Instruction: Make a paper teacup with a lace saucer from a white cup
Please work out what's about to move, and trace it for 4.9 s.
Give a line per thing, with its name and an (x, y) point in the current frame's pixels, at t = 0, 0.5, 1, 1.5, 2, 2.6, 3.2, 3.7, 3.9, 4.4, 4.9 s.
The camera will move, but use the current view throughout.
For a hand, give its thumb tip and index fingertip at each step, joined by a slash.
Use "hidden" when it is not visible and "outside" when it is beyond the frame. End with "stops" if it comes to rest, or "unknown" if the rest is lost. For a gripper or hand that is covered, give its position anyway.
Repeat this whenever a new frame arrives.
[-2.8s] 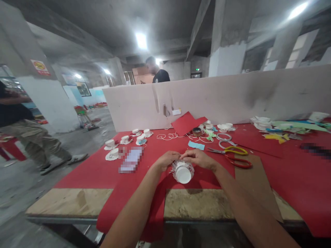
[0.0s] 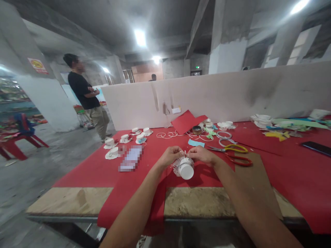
white paper cup with fringed rim: (185, 167) (185, 167) (185, 165) (185, 155) (184, 155) (182, 155) (182, 157) (184, 157) (184, 161) stops
left hand: (186, 154)/(183, 156) (186, 153)/(183, 156) (184, 152)/(182, 153) (179, 144)/(179, 146) (181, 149)/(183, 151) (179, 149)/(180, 150) (179, 150)/(180, 150) (179, 149)/(181, 151) (181, 151)/(182, 153) (182, 153)/(181, 153) (182, 153)/(180, 154)
right hand: (186, 156)/(188, 160) (186, 156)/(188, 159) (185, 153)/(188, 158) (188, 147)/(189, 150) (187, 146)/(189, 149) (189, 146)/(187, 148) (186, 148)/(186, 150) (187, 148)/(187, 151) (186, 151)/(186, 153) stops

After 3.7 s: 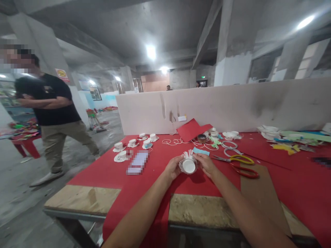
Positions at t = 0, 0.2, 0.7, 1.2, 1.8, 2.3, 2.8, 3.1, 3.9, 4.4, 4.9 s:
white paper cup with fringed rim: (189, 164) (189, 168) (189, 169) (188, 169) (189, 171) (192, 159) (187, 164) (186, 166) (189, 173) stops
left hand: (184, 156)/(186, 157) (186, 158)/(187, 160) (187, 160)/(186, 160) (188, 160)/(185, 160) (190, 164)/(189, 163) (179, 150)/(187, 160) (187, 158)/(188, 159) (187, 161)/(188, 159) (190, 165)/(188, 164) stops
right hand: (193, 156)/(192, 158) (191, 158)/(191, 160) (191, 159)/(191, 161) (191, 160)/(191, 161) (190, 161)/(191, 163) (196, 152)/(196, 153) (191, 155)/(191, 158) (190, 156)/(192, 159) (189, 162)/(190, 163) stops

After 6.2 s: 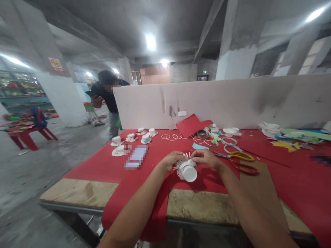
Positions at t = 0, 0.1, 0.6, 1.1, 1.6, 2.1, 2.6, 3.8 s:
white paper cup with fringed rim: (188, 170) (188, 171) (190, 171) (190, 171) (190, 172) (190, 172) (190, 172) (190, 150)
left hand: (189, 160)/(186, 160) (189, 160)/(186, 160) (190, 162)/(189, 162) (190, 162)/(188, 162) (190, 162)/(188, 162) (191, 162)/(189, 162) (191, 162)/(190, 163) (185, 147)/(191, 154)
right hand: (192, 160)/(191, 159) (193, 161)/(191, 159) (193, 160)/(192, 159) (194, 162)/(194, 160) (194, 164)/(194, 161) (194, 164)/(194, 161) (195, 162)/(194, 160) (196, 150)/(196, 149)

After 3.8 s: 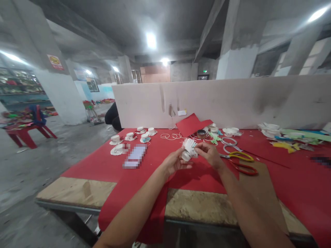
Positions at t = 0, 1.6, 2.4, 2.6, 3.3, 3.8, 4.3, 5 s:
left hand: (184, 147)/(190, 153) (192, 155)/(188, 150) (182, 147)/(187, 155) (182, 147)/(188, 155) (184, 148)/(188, 156) (184, 148)/(187, 156) (185, 148)/(180, 154) (187, 149)/(181, 152)
right hand: (195, 149)/(195, 149) (196, 156)/(192, 153) (194, 150)/(193, 148) stops

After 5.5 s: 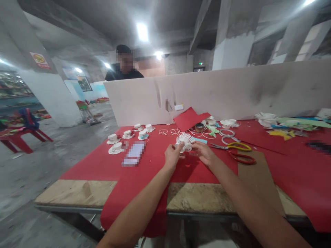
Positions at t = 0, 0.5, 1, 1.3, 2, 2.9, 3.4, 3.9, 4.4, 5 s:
white paper cup with fringed rim: (185, 143) (187, 145) (184, 162) (183, 162) stops
right hand: (191, 146)/(191, 145) (193, 142)/(192, 144) (187, 155)/(185, 156) (187, 156)/(187, 156) (186, 154)/(187, 153) (188, 153)/(185, 153) (188, 153)/(187, 154) (188, 153)/(186, 154) (187, 153)/(185, 155) (188, 156)/(185, 156)

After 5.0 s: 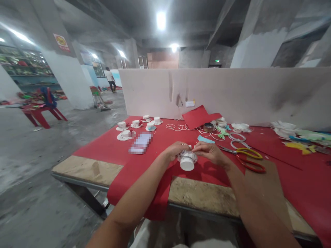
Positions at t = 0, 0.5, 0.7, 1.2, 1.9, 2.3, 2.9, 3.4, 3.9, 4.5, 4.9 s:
right hand: (196, 153)/(192, 153) (196, 152)/(194, 154) (196, 153)/(193, 153) (196, 152)/(194, 153) (196, 153)/(194, 153) (197, 155)/(195, 153) (198, 157)/(195, 156) (198, 154)/(197, 156) (197, 154)/(197, 156) (199, 157)/(196, 155) (199, 158)/(197, 158)

